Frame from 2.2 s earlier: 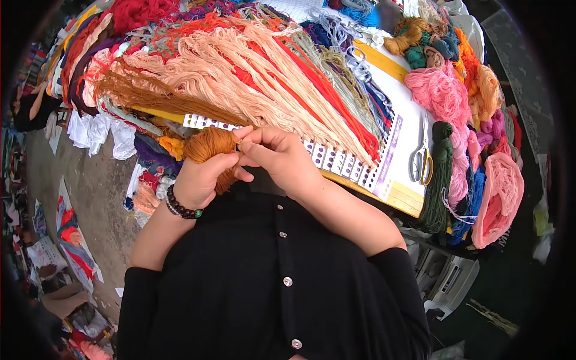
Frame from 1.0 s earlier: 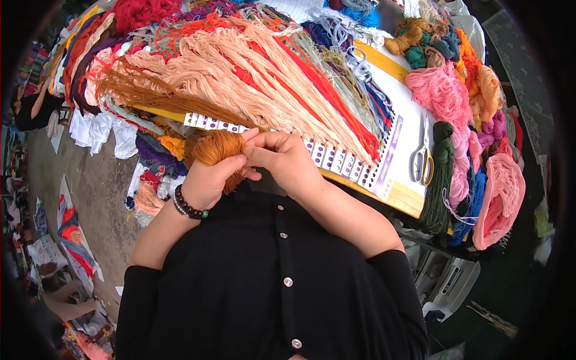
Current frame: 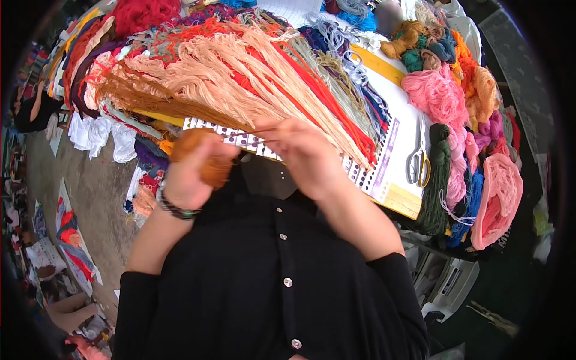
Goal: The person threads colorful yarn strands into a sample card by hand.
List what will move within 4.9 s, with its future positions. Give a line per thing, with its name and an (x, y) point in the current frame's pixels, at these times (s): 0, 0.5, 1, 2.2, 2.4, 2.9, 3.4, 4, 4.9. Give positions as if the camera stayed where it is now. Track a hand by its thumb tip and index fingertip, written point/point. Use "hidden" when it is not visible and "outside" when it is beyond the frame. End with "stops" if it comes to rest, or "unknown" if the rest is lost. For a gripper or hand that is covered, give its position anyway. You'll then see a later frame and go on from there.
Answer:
golden-brown yarn skein: (198, 148) (165, 160) (255, 130) (192, 126) (161, 118) (213, 145) (187, 151) (257, 137) (263, 127)
golden-brown yarn strand: (248, 134) (430, 168) (380, 164) (235, 121) (221, 107) (211, 99) stops
golden-brown yarn strand: hidden hidden hidden hidden hidden hidden (251, 137) (393, 170) (393, 170)
left hand: (205, 138)/(217, 137) (164, 144)/(184, 133) (285, 136)/(285, 137) (188, 91)/(195, 78) (144, 83)/(159, 75) (241, 156)/(250, 129) (196, 147)/(207, 132) (282, 136)/(291, 144) (295, 141)/(290, 135)
right hand: (284, 132)/(277, 133) (380, 132)/(377, 127) (299, 142)/(295, 150) (297, 142)/(296, 141) (294, 143)/(294, 142) (240, 150)/(237, 155) (317, 124)/(303, 127) (308, 153)/(309, 156) (308, 144)/(306, 151)

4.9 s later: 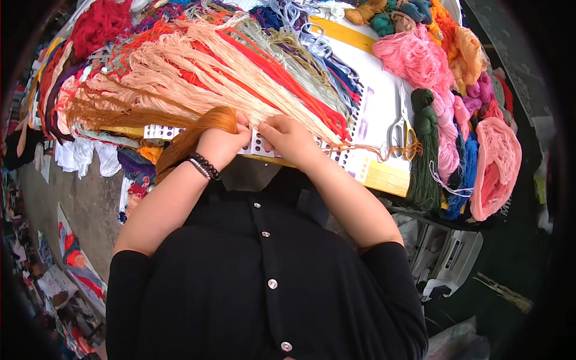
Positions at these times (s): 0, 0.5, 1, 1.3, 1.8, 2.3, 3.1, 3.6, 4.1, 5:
golden-brown yarn skein: (214, 121) (212, 125) (134, 137) (166, 152) (162, 153) (162, 154) (154, 155) (124, 180) (225, 128) (224, 120)
golden-brown yarn strand: (364, 148) (356, 154) (188, 111) (171, 108) hidden hidden hidden hidden hidden hidden
golden-brown yarn strand: hidden hidden hidden hidden hidden hidden (190, 146) (423, 149) (381, 151) (379, 157)
left hand: (250, 131)/(245, 125) (246, 139)/(249, 121) (119, 103)/(137, 93) (195, 158)/(204, 127) (185, 159)/(200, 134) (186, 154)/(198, 138) (171, 146)/(183, 140) (80, 166)/(84, 162) (253, 126)/(260, 130) (261, 124)/(258, 118)
right hand: (264, 132)/(265, 138) (270, 132)/(267, 133) (258, 133)/(258, 129) (195, 154)/(193, 160) (199, 154)/(193, 158) (194, 153)/(191, 154) (200, 148)/(195, 150) (458, 114)/(457, 111) (277, 135)/(276, 144) (281, 135)/(279, 138)

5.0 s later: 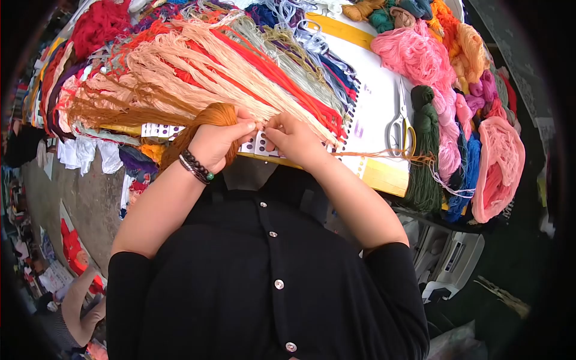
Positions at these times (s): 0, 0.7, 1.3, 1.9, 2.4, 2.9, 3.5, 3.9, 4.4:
golden-brown yarn skein: (214, 118) (129, 127) (171, 158) (172, 159) (142, 170) (201, 141) (235, 123) (228, 116) (202, 133)
golden-brown yarn strand: (373, 155) (192, 113) hidden hidden hidden hidden hidden hidden hidden
golden-brown yarn strand: hidden hidden hidden hidden (223, 160) (386, 162) (381, 157) (379, 162) (250, 129)
left hand: (251, 121)/(249, 116) (104, 91)/(116, 75) (205, 167)/(213, 133) (201, 167)/(213, 136) (132, 155)/(138, 135) (224, 142)/(241, 132) (273, 133)/(270, 129) (267, 120)/(265, 116) (212, 102)/(221, 95)
right hand: (273, 132)/(271, 135) (271, 137)/(270, 136) (199, 160)/(198, 166) (201, 161)/(197, 162) (342, 139)/(329, 133) (289, 140)/(291, 138) (286, 133)/(283, 143) (285, 131)/(285, 134) (284, 137)/(283, 134)

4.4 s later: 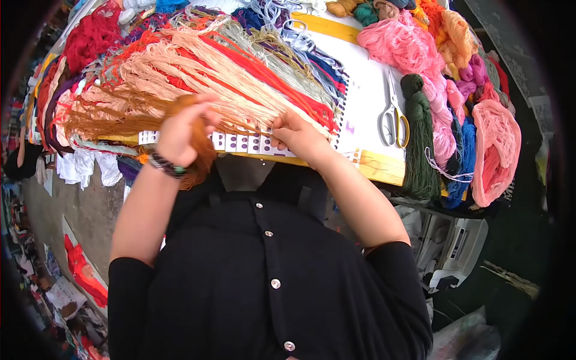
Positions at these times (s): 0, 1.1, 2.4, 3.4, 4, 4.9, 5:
golden-brown yarn skein: (196, 135) (175, 152) (179, 157) (233, 126) (242, 122) (156, 127) (140, 117)
golden-brown yarn strand: hidden hidden hidden (383, 136) (383, 135) (220, 111) (210, 107)
left hand: (204, 104)/(213, 97) (204, 161)/(215, 132) (205, 164)/(217, 142) (263, 124)/(272, 129) (277, 134)/(274, 129) (137, 89)/(148, 70) (110, 75)/(122, 66)
right hand: (277, 134)/(276, 131) (212, 147)/(211, 155) (213, 151)/(208, 152) (286, 133)/(288, 146) (288, 133)/(286, 142) (289, 134)/(289, 133) (288, 136)/(288, 134)

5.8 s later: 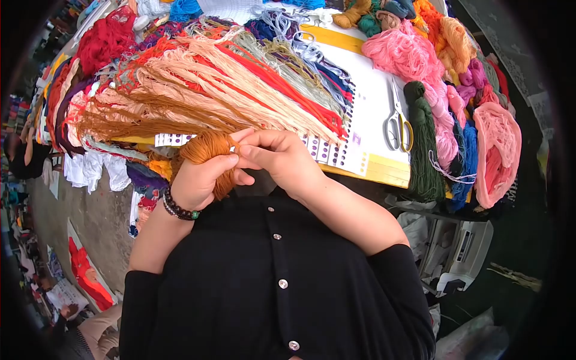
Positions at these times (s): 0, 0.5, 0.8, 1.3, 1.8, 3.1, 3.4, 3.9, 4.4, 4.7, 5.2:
golden-brown yarn skein: (208, 148) (205, 148) (146, 164) (256, 131) (268, 127) (208, 141) (224, 145) (224, 149) (225, 148) (217, 148) (181, 160)
golden-brown yarn strand: hidden (240, 145) (343, 141) (392, 141) (394, 140) (267, 117) hidden hidden hidden hidden hidden
golden-brown yarn strand: hidden hidden hidden hidden hidden hidden hidden hidden hidden (258, 157) (423, 168)
left hand: (236, 156)/(250, 132) (230, 154)/(243, 137) (101, 149)/(105, 124) (284, 136)/(293, 136) (304, 139)/(299, 134) (208, 96)/(222, 91) (258, 152)/(267, 127) (258, 161)/(269, 133) (251, 156)/(266, 133) (243, 153)/(259, 136) (176, 133)/(194, 111)
right hand: (246, 146)/(238, 151) (255, 143)/(249, 148) (455, 116)/(451, 126) (311, 143)/(311, 151) (313, 140)/(310, 150) (304, 140)/(306, 136) (259, 150)/(253, 154) (260, 152)/(255, 158) (263, 150)/(258, 153) (272, 145)/(265, 142) (432, 129)/(433, 124)

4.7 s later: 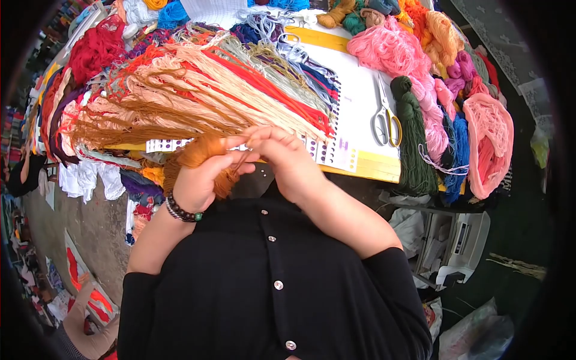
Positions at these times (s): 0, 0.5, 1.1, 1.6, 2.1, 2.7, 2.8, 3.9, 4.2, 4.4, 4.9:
golden-brown yarn skein: (203, 150) (169, 164) (267, 127) (261, 122) (258, 120) (211, 141) (219, 146) (216, 151) stops
golden-brown yarn strand: (243, 157) (411, 161) (400, 153) (398, 154) (391, 163) hidden hidden hidden hidden hidden hidden
left hand: (228, 154)/(244, 136) (163, 137)/(180, 115) (301, 136)/(300, 133) (296, 135)/(291, 128) (290, 132)/(291, 122) (236, 148)/(248, 128) (249, 156)/(258, 127) (247, 150)/(257, 140) (245, 146)/(256, 139) (242, 144)/(255, 139) (242, 145)/(253, 144)
right hand: (256, 144)/(249, 142) (418, 121)/(419, 116) (313, 139)/(310, 148) (312, 138)/(312, 142) (310, 139)/(311, 139) (278, 143)/(275, 142) (254, 156)/(248, 159) (261, 152)/(254, 155) (261, 153)/(256, 154) (257, 154)/(253, 155) (260, 153)/(257, 159)

